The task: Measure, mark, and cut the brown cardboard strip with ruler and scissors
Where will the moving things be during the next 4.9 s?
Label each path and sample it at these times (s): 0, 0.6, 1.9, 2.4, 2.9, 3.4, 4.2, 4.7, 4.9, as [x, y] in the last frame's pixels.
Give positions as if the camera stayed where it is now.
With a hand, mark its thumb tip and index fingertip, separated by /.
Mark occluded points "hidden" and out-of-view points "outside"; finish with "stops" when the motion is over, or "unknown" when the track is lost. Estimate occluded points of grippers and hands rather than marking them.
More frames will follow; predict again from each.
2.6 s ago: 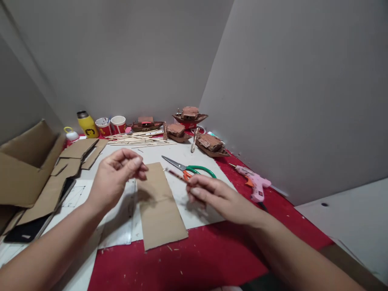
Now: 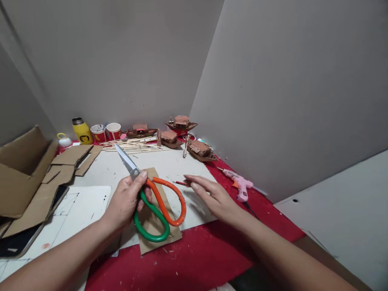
scissors with green and orange handles: [145, 184] [150, 194] [146, 185] [151, 193] [156, 199] [157, 199] [149, 192] stops
left hand: [149, 170]/[151, 199] [160, 184]/[157, 210] [150, 173]/[151, 196] [161, 182]/[151, 202] [165, 187]/[154, 207] [164, 187]/[152, 208] [159, 181]/[152, 196] [164, 187]/[158, 195] [164, 186]/[156, 194]
right hand: [191, 185]/[182, 180] [174, 192]/[173, 209] [184, 202]/[178, 203] [190, 211]/[183, 203] [194, 220]/[193, 215] [190, 215]/[183, 234] [180, 210]/[178, 217] [180, 211]/[181, 222] [179, 203]/[176, 220]

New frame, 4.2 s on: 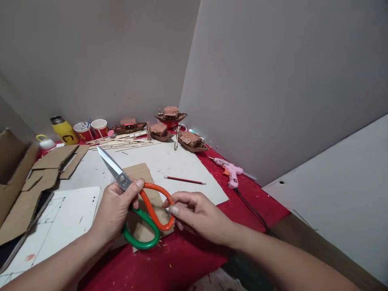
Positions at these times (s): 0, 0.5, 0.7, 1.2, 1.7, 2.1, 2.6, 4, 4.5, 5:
scissors with green and orange handles: [133, 192] [134, 195] [134, 194] [139, 199] [138, 196] [137, 194] [138, 200] [192, 163] [186, 170] [184, 167]
clear plastic ruler: [113, 185] [113, 185] [113, 185] [113, 185] [113, 185] [113, 185] [113, 185] [113, 185] [91, 202] [95, 232]
left hand: [144, 179]/[139, 196] [149, 185]/[144, 194] [149, 184]/[143, 193] [153, 190]/[148, 199] [151, 186]/[146, 196] [146, 184]/[140, 201] [147, 184]/[144, 203] [157, 208]/[159, 190] [134, 215]/[130, 206] [117, 209]/[111, 192]
right hand: [168, 207]/[168, 214] [169, 207]/[170, 219] [166, 200]/[166, 216] [172, 217]/[180, 231] [175, 212]/[171, 226] [171, 207]/[171, 226] [173, 212]/[169, 222] [197, 168]/[204, 174] [185, 182]/[187, 180] unknown

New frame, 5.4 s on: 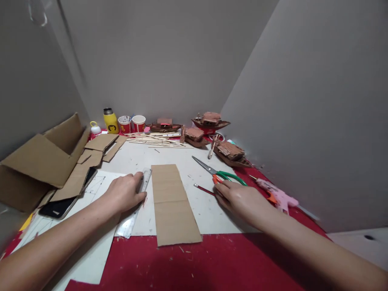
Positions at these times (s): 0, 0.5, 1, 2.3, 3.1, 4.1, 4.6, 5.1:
red pencil: [209, 192] [204, 197] [197, 175] [178, 177] [177, 177] [202, 163] [197, 165] [195, 165]
clear plastic ruler: [135, 204] [134, 202] [157, 196] [167, 198] [171, 198] [171, 195] [172, 194] [170, 198]
left hand: [143, 193]/[141, 178] [140, 192]/[142, 176] [152, 179]/[153, 167] [169, 219]/[167, 189] [170, 218]/[172, 189] [166, 208]/[168, 183] [166, 208]/[165, 190] [162, 212]/[168, 194]
right hand: [220, 192]/[220, 193] [217, 199]/[215, 203] [204, 181]/[200, 182] [177, 175]/[171, 170] [176, 175]/[171, 172] [199, 141]/[183, 160] [184, 152]/[177, 162] [183, 153]/[176, 165]

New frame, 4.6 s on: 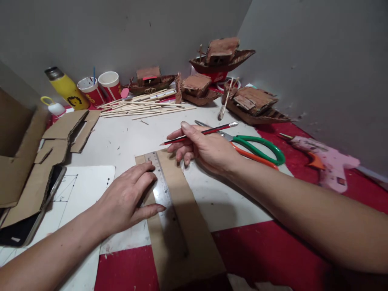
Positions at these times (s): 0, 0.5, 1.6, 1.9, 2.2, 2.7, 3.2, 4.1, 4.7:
red pencil: [199, 134] [198, 134] [190, 146] [194, 145] [197, 145] [197, 147] [207, 142] [193, 205] [193, 148]
clear plastic ruler: [164, 199] [159, 208] [143, 210] [147, 215] [152, 215] [155, 212] [157, 211] [176, 206] [130, 154]
left hand: [161, 207]/[157, 182] [156, 215]/[163, 188] [155, 194]/[151, 209] [159, 204]/[159, 209] [160, 212]/[161, 208] [162, 219]/[168, 207] [163, 225]/[169, 208] [149, 204]/[146, 204] [144, 178]/[130, 182]
right hand: [176, 122]/[168, 140] [175, 124]/[168, 144] [162, 149]/[161, 152] [160, 159]/[164, 157] [161, 158]/[163, 156] [161, 159]/[164, 156] [165, 151]/[168, 148] [170, 198]/[165, 201] [174, 140]/[164, 141]

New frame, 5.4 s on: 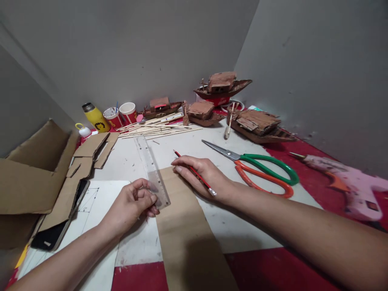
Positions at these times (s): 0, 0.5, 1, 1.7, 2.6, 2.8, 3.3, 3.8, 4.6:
red pencil: [195, 172] [210, 156] [210, 180] [205, 186] [188, 220] [232, 171] [199, 167] [195, 167] [193, 173]
clear plastic ruler: [152, 172] [169, 171] [169, 188] [172, 198] [149, 216] [138, 170] [158, 180] [156, 176] [160, 179]
left hand: [162, 195]/[155, 193] [158, 191]/[161, 189] [145, 177]/[148, 174] [135, 170]/[132, 159] [148, 187]/[152, 174] [137, 184]/[148, 168] [159, 183]/[177, 180] [163, 193]/[154, 165] [165, 202]/[158, 173]
right hand: [177, 168]/[171, 169] [191, 151]/[185, 141] [183, 187]/[184, 189] [184, 209]/[182, 209] [167, 220]/[161, 219] [190, 153]/[182, 162] [180, 161]/[176, 164] [182, 166]/[176, 159] [180, 173]/[173, 163]

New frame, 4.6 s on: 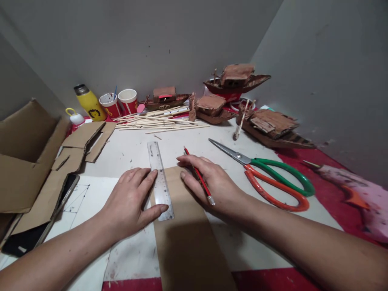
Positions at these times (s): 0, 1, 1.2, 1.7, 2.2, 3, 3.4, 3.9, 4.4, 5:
red pencil: [199, 175] [199, 180] [199, 179] [199, 180] [199, 180] [194, 181] [209, 167] [222, 170] [227, 169] [225, 166]
clear plastic ruler: [160, 179] [160, 185] [160, 182] [161, 181] [160, 182] [165, 181] [173, 176] [175, 175] [175, 171] [170, 163]
left hand: [165, 205]/[157, 172] [167, 224]/[162, 180] [162, 219]/[163, 178] [167, 220]/[161, 172] [166, 217]/[160, 168] [164, 216]/[164, 170] [165, 216]/[167, 170] [168, 209]/[166, 202] [166, 210]/[166, 197] [159, 200]/[161, 192]
right hand: [184, 174]/[176, 163] [183, 178]/[175, 167] [183, 178]/[175, 167] [183, 178]/[176, 167] [182, 179]/[175, 166] [177, 181]/[172, 170] [179, 169]/[186, 163] [182, 166]/[195, 159] [185, 165]/[197, 159] [186, 161]/[196, 157]

